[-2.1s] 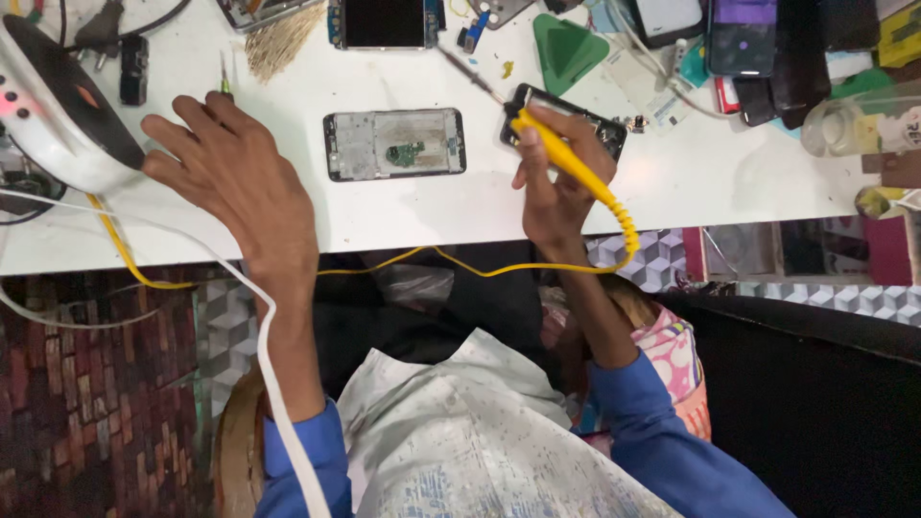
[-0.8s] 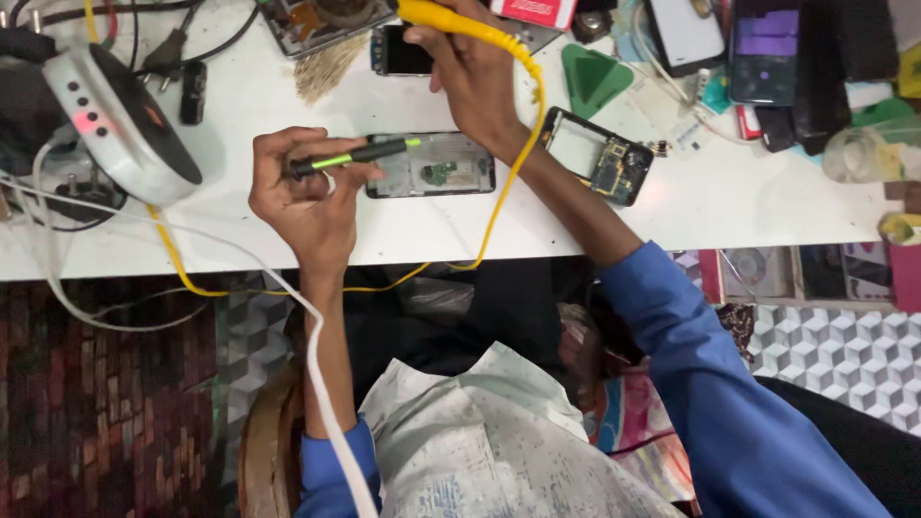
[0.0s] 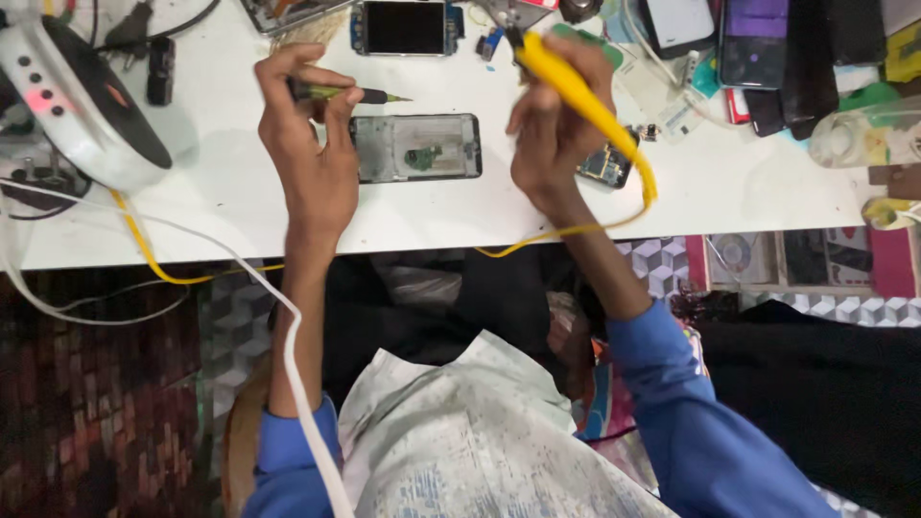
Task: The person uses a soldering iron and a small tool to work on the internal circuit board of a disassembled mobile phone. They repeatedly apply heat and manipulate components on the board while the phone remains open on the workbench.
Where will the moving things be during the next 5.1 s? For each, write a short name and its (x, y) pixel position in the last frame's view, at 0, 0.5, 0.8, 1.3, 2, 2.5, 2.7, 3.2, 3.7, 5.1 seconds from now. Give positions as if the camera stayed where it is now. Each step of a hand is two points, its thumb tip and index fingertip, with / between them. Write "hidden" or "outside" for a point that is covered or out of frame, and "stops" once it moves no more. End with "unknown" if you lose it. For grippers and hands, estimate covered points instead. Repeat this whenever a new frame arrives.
yellow soldering iron: (554, 72) (575, 123) (609, 122) (624, 133) (628, 143) (623, 176) (612, 178) (621, 164) (626, 168) (616, 174)
black and green precision screwdriver: (354, 95) (391, 113) (356, 130) (347, 150) (372, 167) (370, 161) (375, 156) (372, 153) (381, 121) (377, 125)
small green circuit board: (422, 157) (422, 157) (422, 157) (422, 157) (426, 167) (425, 164) (434, 157) (438, 147) (438, 147) (426, 154)
left hand: (352, 78)/(322, 57) (380, 122)/(382, 105) (355, 143)/(355, 136) (331, 157)/(337, 141) (345, 172)/(368, 165) (346, 155)/(364, 152) (351, 145)/(365, 154) (342, 152)/(362, 148) (350, 119)/(372, 113) (353, 128)/(368, 117)
right hand: (551, 98)/(558, 46) (567, 159)/(577, 100) (613, 147)/(619, 90) (642, 159)/(633, 118) (651, 170)/(640, 125) (655, 195)/(637, 163) (647, 195)/(626, 164) (658, 182)/(629, 153) (664, 182)/(639, 158) (656, 176)/(624, 163)

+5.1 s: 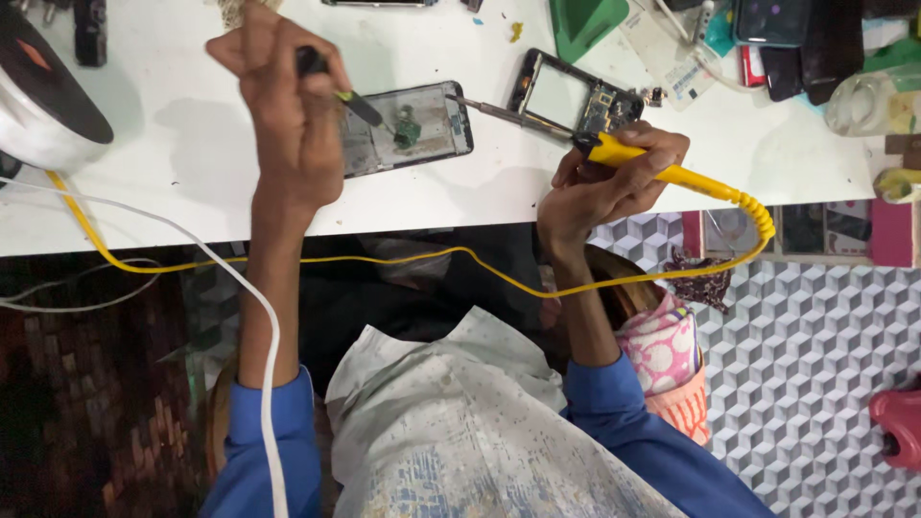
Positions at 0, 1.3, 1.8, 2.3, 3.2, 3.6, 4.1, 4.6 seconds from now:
yellow soldering iron: (622, 155) (604, 160) (592, 159) (596, 154) (577, 155) (574, 154) (575, 151) (571, 145)
black and green precision screwdriver: (348, 98) (373, 101) (384, 120) (356, 113) (360, 130) stops
small green circuit board: (406, 134) (414, 139) (404, 146) (395, 148) (393, 153) (387, 151) stops
left hand: (317, 104)/(339, 88) (351, 120)/(372, 93) (373, 118)/(386, 108) (345, 109)/(361, 65) (353, 106)/(361, 97) (343, 115)/(333, 54) (338, 120)/(357, 102) (339, 122)/(353, 106)
right hand: (668, 160)/(630, 143) (647, 151)/(615, 148) (639, 143)/(603, 143) (643, 146)/(611, 138) (619, 146)/(587, 137) (612, 149)/(589, 135) (612, 148)/(591, 134) (613, 130)/(585, 126)

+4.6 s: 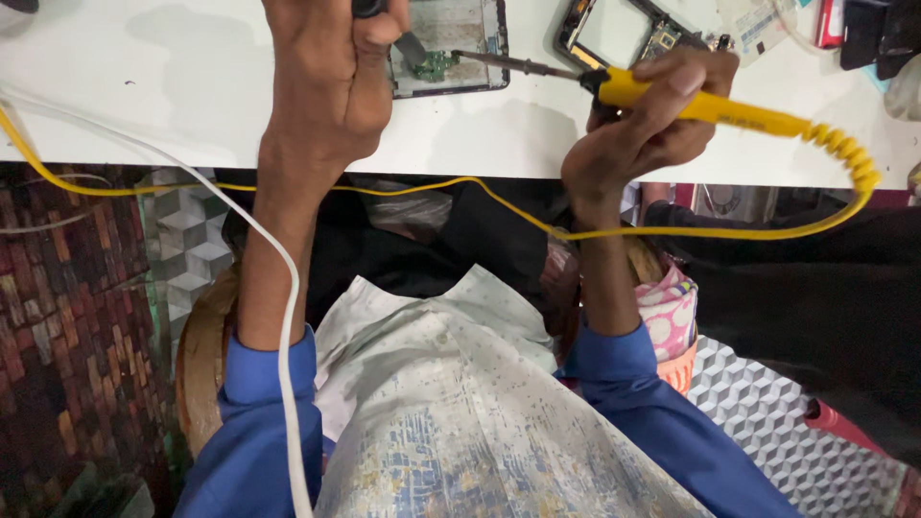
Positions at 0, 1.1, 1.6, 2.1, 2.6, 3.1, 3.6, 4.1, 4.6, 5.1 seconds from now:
yellow soldering iron: (636, 92) (575, 0) outside (544, 6) (557, 10) (588, 75) (590, 73) (596, 86) (592, 77) (648, 48)
black and green precision screwdriver: (397, 35) (400, 28) (399, 31) (415, 16) (396, 4) (388, 25) (381, 23) (371, 30) (357, 19) (373, 33)
left hand: (384, 20)/(396, 7) (393, 0)/outside (390, 12)/outside (428, 1)/outside outside/(368, 14) outside (362, 15)/outside (340, 28)/outside (328, 15)/outside (355, 19)/outside
right hand: (697, 76)/(654, 72) (581, 10)/outside outside/(559, 29) (512, 3)/(525, 19) (533, 2)/(532, 41) (537, 39)/(551, 49) (551, 37)/(561, 46) (562, 42)/(573, 53) (568, 37)/(578, 50) (648, 15)/(631, 9)

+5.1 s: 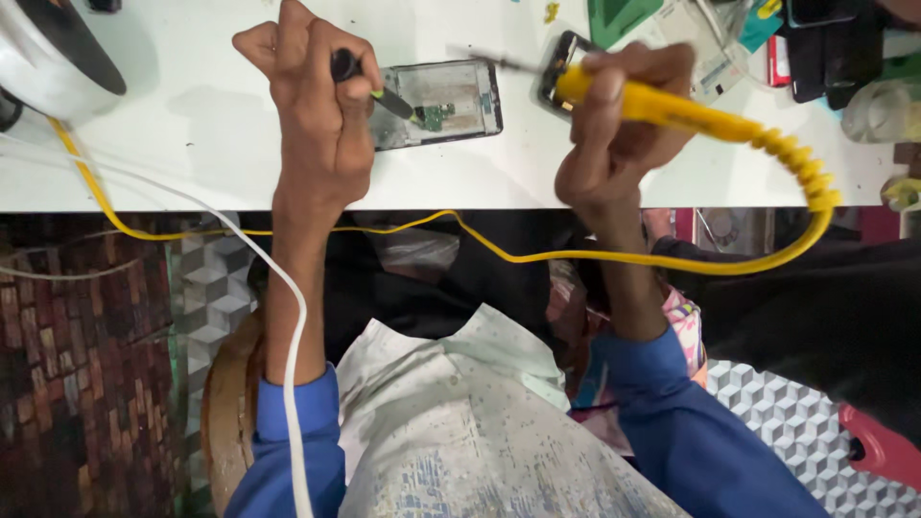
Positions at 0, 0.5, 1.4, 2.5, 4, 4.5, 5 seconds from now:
yellow soldering iron: (607, 94) (573, 25) outside (629, 128) (622, 133) (620, 135) (614, 138)
black and green precision screwdriver: (377, 94) (373, 72) (376, 74) (380, 77) (386, 84) (391, 82) (366, 78)
small green circuit board: (433, 117) (427, 96) (435, 92) (431, 94) (431, 95) (427, 103) (428, 104)
left hand: (363, 85)/(377, 64) (364, 43)/(367, 56) (364, 44)/(367, 65) (374, 52)/(377, 67) (387, 77)/(384, 86) (384, 78)/(388, 78) (362, 63)/(365, 76)

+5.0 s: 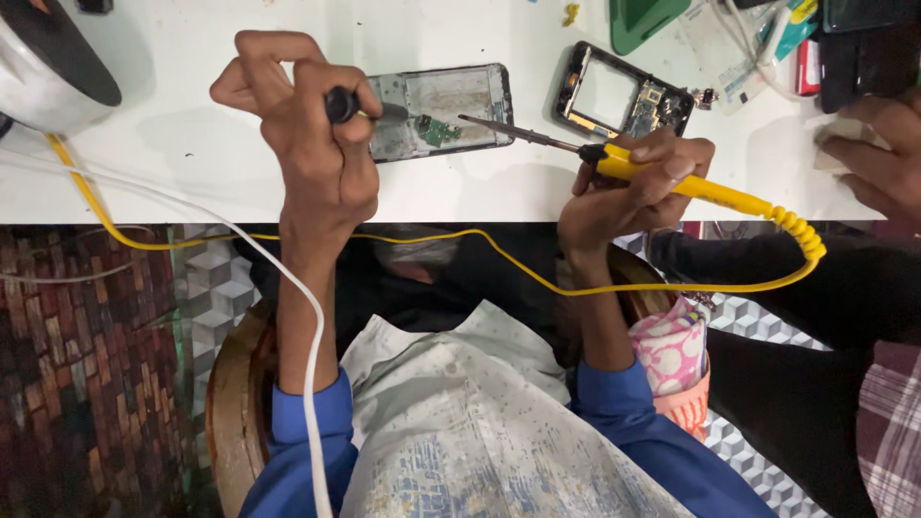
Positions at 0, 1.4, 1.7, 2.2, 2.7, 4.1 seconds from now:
yellow soldering iron: (630, 165) (637, 158) (630, 162) (629, 161) (657, 174) (645, 169)
black and green precision screwdriver: (374, 109) (390, 93) (368, 118) (379, 109) (395, 100) (386, 117)
small green circuit board: (437, 132) (433, 118) (437, 130) (434, 112) (446, 112) (440, 118)
left hand: (369, 100)/(374, 102) (382, 77)/(388, 90) (345, 125)/(368, 100) (373, 100)/(378, 100) (374, 122)/(392, 90) (362, 143)/(380, 118)
right hand: (681, 162)/(653, 153) (693, 156)/(660, 143) (683, 159)/(654, 149) (692, 162)/(656, 153) (726, 167)/(676, 165) (701, 166)/(663, 162)

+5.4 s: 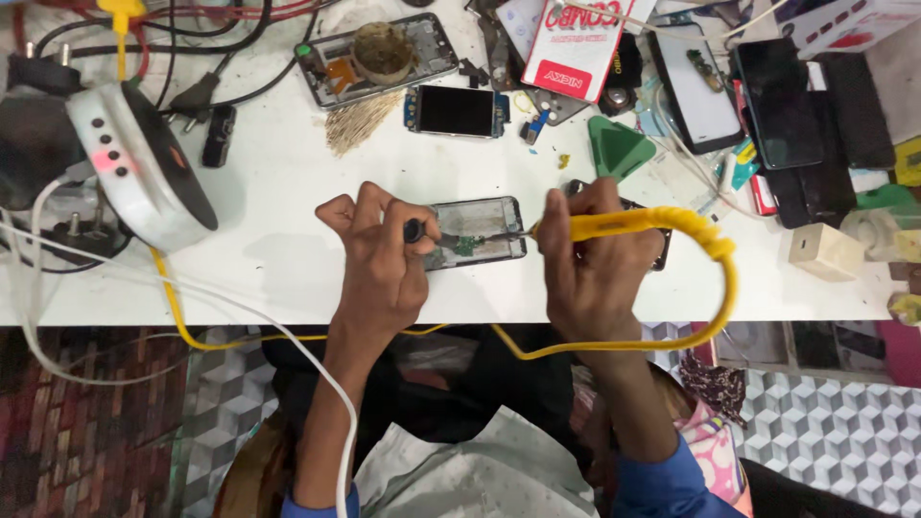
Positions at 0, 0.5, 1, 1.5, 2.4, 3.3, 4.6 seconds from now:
yellow soldering iron: (576, 227) (600, 210) (679, 246) (578, 95) (479, 72) (634, 263) (628, 284)
black and green precision screwdriver: (433, 236) (432, 227) (430, 220) (430, 225) (425, 224) (408, 211) (440, 236)
small green circuit board: (466, 246) (471, 239) (471, 234) (477, 240) (469, 237) (470, 229) (482, 235)
left hand: (423, 231)/(429, 235) (417, 234)/(426, 226) (420, 216)/(425, 220) (417, 212)/(421, 218) (415, 210)/(418, 217) (397, 209)/(404, 205) (441, 231)/(438, 229)
right hand: (551, 206)/(557, 211) (572, 181)/(574, 203) (715, 223)/(674, 233) (580, 101)/(583, 90) (480, 87)/(472, 66) (689, 253)/(650, 262) (686, 274)/(654, 284)

